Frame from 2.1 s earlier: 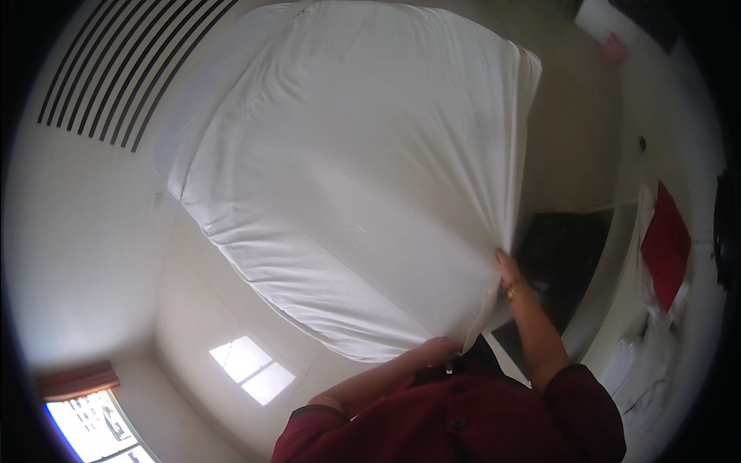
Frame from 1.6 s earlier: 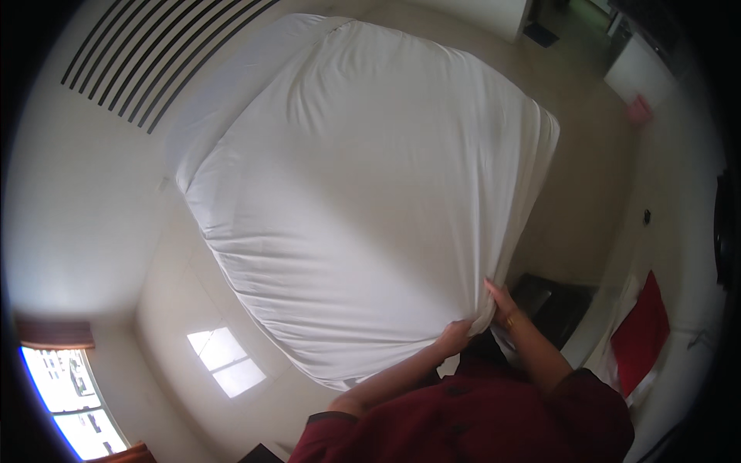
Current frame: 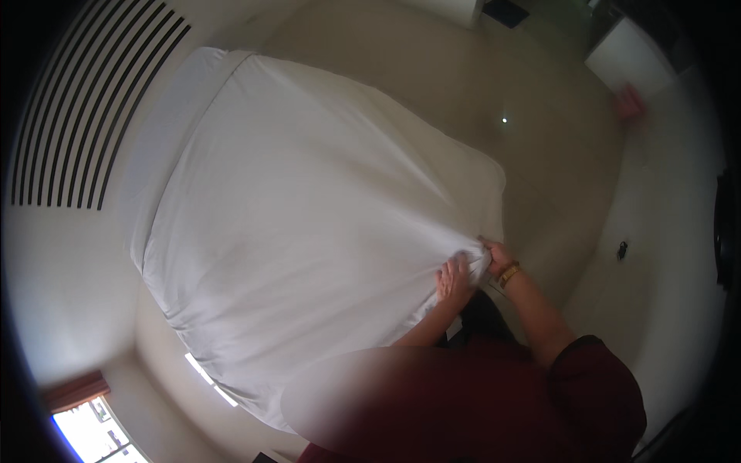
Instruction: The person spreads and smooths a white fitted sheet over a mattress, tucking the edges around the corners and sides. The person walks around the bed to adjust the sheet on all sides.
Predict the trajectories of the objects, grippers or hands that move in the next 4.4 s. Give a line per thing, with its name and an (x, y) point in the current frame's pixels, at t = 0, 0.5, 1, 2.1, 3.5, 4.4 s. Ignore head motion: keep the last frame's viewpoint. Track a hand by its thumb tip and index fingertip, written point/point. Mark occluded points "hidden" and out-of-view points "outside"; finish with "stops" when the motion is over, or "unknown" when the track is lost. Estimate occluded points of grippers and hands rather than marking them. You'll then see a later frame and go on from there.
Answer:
white bed sheet: (307, 226) (340, 206) (348, 178) (352, 203) (363, 197) (337, 225)
left hand: (464, 279)/(456, 264) (467, 246)/(454, 230) (462, 226)/(437, 204) unknown
right hand: (479, 233)/(471, 234) (531, 179)/(526, 186) (448, 162)/(449, 164) (468, 223)/(462, 224) (526, 213)/(514, 218) (526, 229)/(530, 238)

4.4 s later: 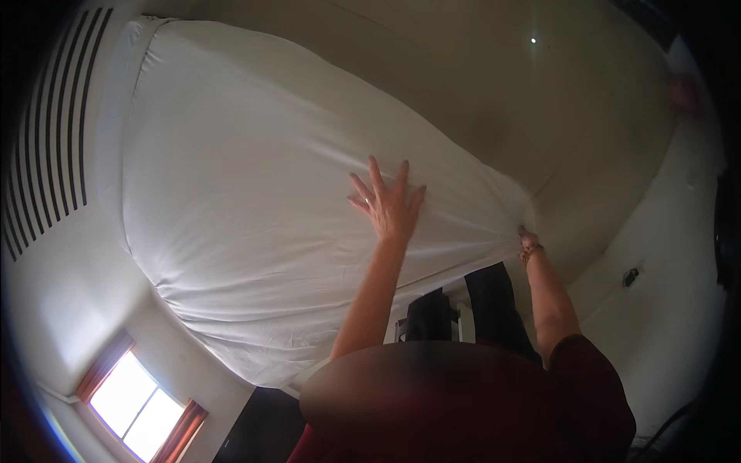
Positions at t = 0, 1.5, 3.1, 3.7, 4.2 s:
white bed sheet: (284, 203) (270, 183) (277, 183) (243, 192) (218, 174)
left hand: (421, 194)/(408, 169) (425, 158)/(416, 131) (437, 187)/(428, 186) (382, 190)/(358, 194) (382, 193)/(360, 203)
right hand: (520, 227)/(524, 235) (445, 190)/(436, 196) (448, 206)/(444, 196) (454, 181)/(454, 172) (517, 72)/(515, 67)

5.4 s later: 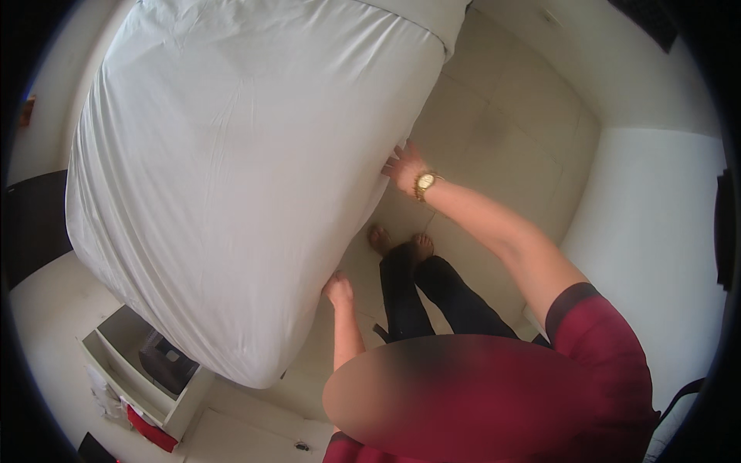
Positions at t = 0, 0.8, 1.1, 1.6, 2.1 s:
white bed sheet: (243, 162) (254, 118) (276, 87) (294, 69) (301, 135)
left hand: (340, 270)/(331, 267) (381, 208)/(368, 201) (421, 160)/(410, 152) (431, 35)/(416, 21) (464, 162)/(445, 150)
right hand: (400, 176)/(382, 164) (414, 108)/(407, 99) (439, 84)/(433, 83) (439, 91)/(431, 86) (442, 123)/(428, 113)

